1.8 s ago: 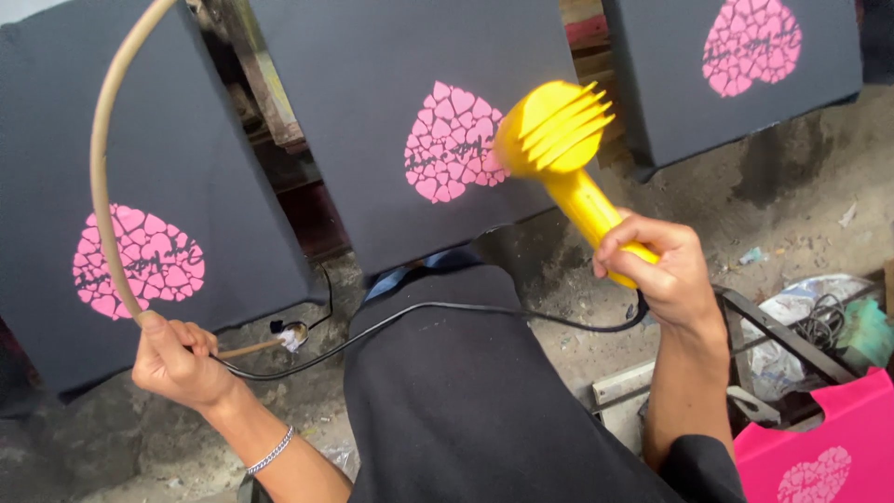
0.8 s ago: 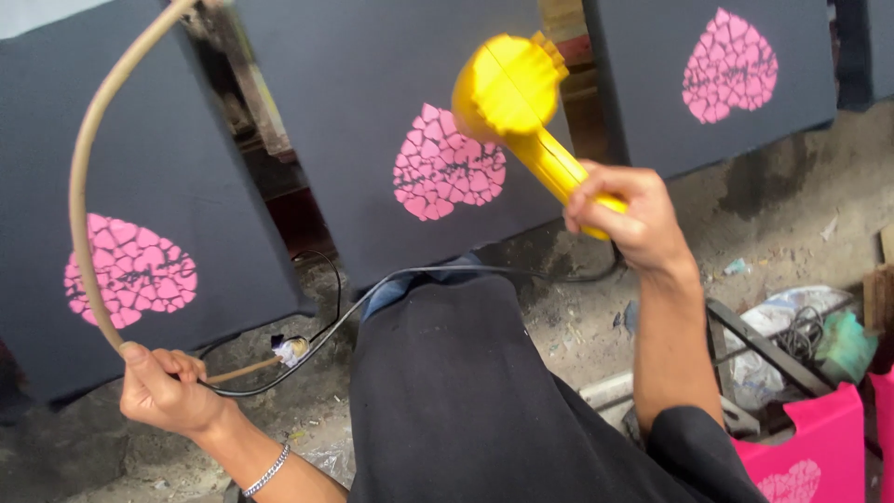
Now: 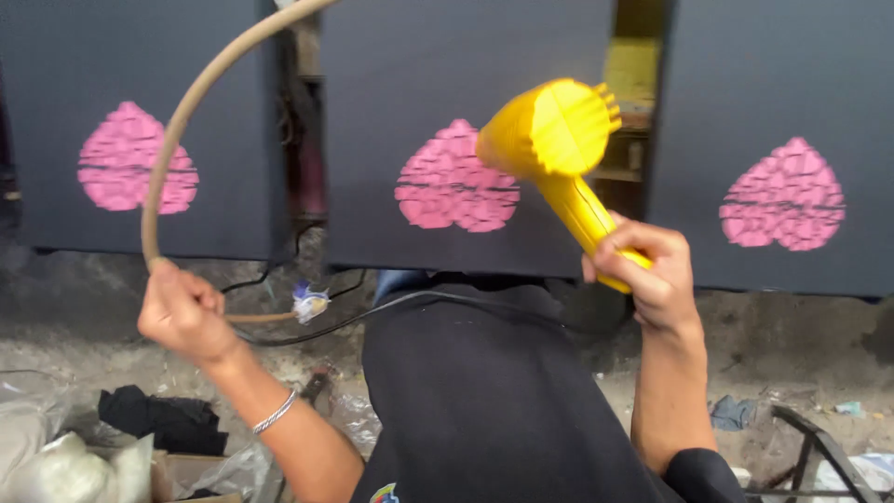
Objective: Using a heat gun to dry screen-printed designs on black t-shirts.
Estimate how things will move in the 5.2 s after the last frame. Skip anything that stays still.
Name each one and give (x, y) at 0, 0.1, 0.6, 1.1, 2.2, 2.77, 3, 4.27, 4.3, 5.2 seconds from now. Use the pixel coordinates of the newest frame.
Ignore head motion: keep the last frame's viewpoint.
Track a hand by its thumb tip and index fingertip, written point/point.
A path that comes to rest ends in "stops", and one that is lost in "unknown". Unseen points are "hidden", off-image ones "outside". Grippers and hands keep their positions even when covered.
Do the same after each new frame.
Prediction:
yellow heat gun: (562, 161) (514, 145) (460, 141) (465, 123) (464, 171) (427, 161) (424, 144) (508, 159) (512, 163) (406, 182)
tan power cable: (170, 140) (92, 128) outside outside outside (26, 64) (15, 66) (46, 37) (43, 36) (59, 58)
left hand: (162, 266)/(206, 298) (90, 276)/(140, 305) outside/(38, 277) outside/(38, 250) outside/(36, 263) outside/(40, 267) outside/(42, 272) (9, 215)/(58, 259) (7, 215)/(58, 258) (15, 226)/(65, 269)
right hand: (595, 257)/(599, 268) (547, 248)/(547, 253) (485, 245)/(480, 253) (475, 230)/(469, 234) (483, 272)/(474, 280) (450, 259)/(441, 267) (441, 248)/(431, 256) (504, 262)/(497, 274) (506, 265)/(501, 280) (436, 286)/(421, 286)

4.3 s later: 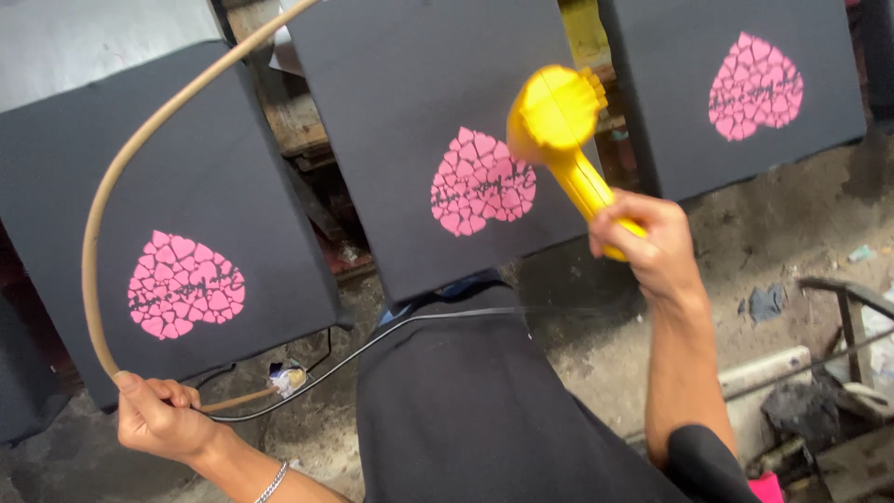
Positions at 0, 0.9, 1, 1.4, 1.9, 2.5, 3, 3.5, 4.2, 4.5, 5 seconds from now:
yellow heat gun: (564, 140) (478, 193) (494, 182) (572, 167) (460, 208) (575, 172) (464, 214) (549, 178) (517, 201) (482, 216) (591, 181)
tan power cable: (99, 198) (119, 212) (120, 214) (117, 211) (108, 239) (129, 228) (102, 252) (146, 257) (189, 342) (203, 353) (225, 331)
left hand: (121, 375)/(173, 398) (132, 381)/(184, 405) (133, 384)/(184, 408) (135, 374)/(186, 400) (130, 393)/(185, 418) (142, 376)/(190, 406) (134, 394)/(185, 417) (168, 401)/(216, 425) (229, 447)/(277, 467) (243, 465)/(293, 479) (258, 435)/(304, 453)
right hand: (594, 226)/(594, 241) (539, 271)/(530, 274) (550, 264)/(541, 268) (605, 252)/(601, 253) (521, 278)/(513, 286) (611, 256)/(608, 259) (523, 284)/(519, 293) (595, 252)/(596, 261) (582, 260)/(582, 267) (561, 265)/(559, 274) (653, 244)/(653, 248)

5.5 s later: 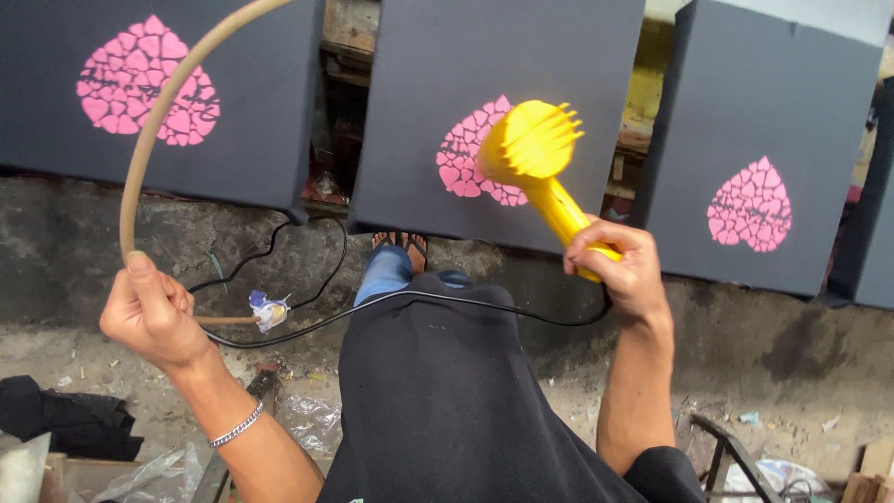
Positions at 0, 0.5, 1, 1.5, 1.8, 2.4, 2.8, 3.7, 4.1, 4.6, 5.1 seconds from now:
yellow heat gun: (541, 172) (504, 172) (609, 207) (504, 167) (480, 172) (603, 217) (523, 204) (483, 168) (525, 192) (563, 212) (607, 195)
tan power cable: (149, 129) (141, 142) (182, 120) (143, 156) (143, 168) (180, 131) (156, 160) (118, 184) (133, 172) (157, 142) (165, 113)
left hand: (135, 255)/(176, 305) (123, 274)/(169, 320) (160, 241)/(194, 291) (132, 284)/(176, 326) (127, 304)/(172, 342) (164, 254)/(201, 300) (145, 285)/(186, 325) (111, 323)/(160, 355) (124, 305)/(169, 341) (142, 275)/(183, 317) (153, 255)/(189, 298)
right hand: (573, 252)/(571, 261) (549, 251)/(548, 258) (634, 292)/(628, 296) (547, 246)/(545, 255) (535, 247)/(530, 256) (637, 295)/(629, 303) (565, 275)/(565, 286) (534, 241)/(539, 258) (572, 269)/(568, 280) (606, 290)/(601, 298) (624, 280)/(621, 294)

